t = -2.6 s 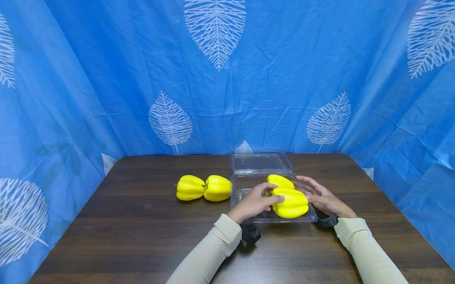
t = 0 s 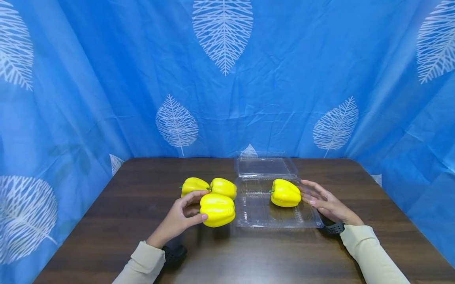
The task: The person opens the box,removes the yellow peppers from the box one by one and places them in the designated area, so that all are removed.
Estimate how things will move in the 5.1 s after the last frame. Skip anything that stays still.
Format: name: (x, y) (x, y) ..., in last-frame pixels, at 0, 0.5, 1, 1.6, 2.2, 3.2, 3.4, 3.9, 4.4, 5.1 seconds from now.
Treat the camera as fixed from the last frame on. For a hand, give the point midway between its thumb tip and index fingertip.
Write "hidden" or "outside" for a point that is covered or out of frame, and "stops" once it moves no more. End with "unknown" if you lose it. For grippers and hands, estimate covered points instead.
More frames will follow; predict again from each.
left hand: (209, 205) (210, 207) (211, 207) (214, 209) (218, 209) (218, 208) (217, 208) (218, 203) (227, 198) (247, 185)

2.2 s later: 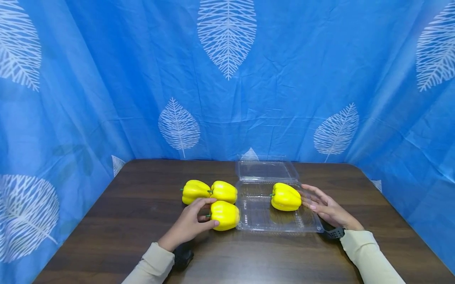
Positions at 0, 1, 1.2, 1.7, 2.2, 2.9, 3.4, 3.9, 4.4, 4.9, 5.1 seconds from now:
left hand: (218, 212) (219, 211) (218, 211) (219, 206) (228, 201) (248, 188) (263, 186) (274, 185) (281, 183) (282, 188) (283, 189)

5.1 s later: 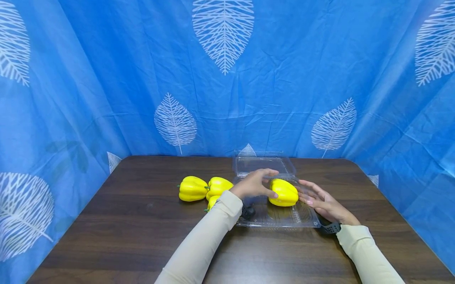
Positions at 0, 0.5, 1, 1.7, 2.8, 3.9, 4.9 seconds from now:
yellow bell pepper: (284, 193) (284, 193) (284, 193) (283, 186) (274, 183) (244, 186) (209, 193)
left hand: (280, 185) (279, 189) (281, 191) (281, 183) (269, 180) (236, 182) (201, 190)

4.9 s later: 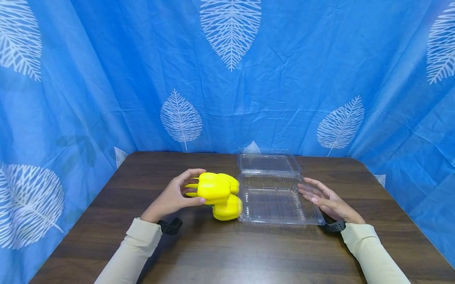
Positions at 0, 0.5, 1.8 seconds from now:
yellow bell pepper: (214, 189) (199, 190) (193, 203)
left hand: (206, 186) (191, 189) (187, 201)

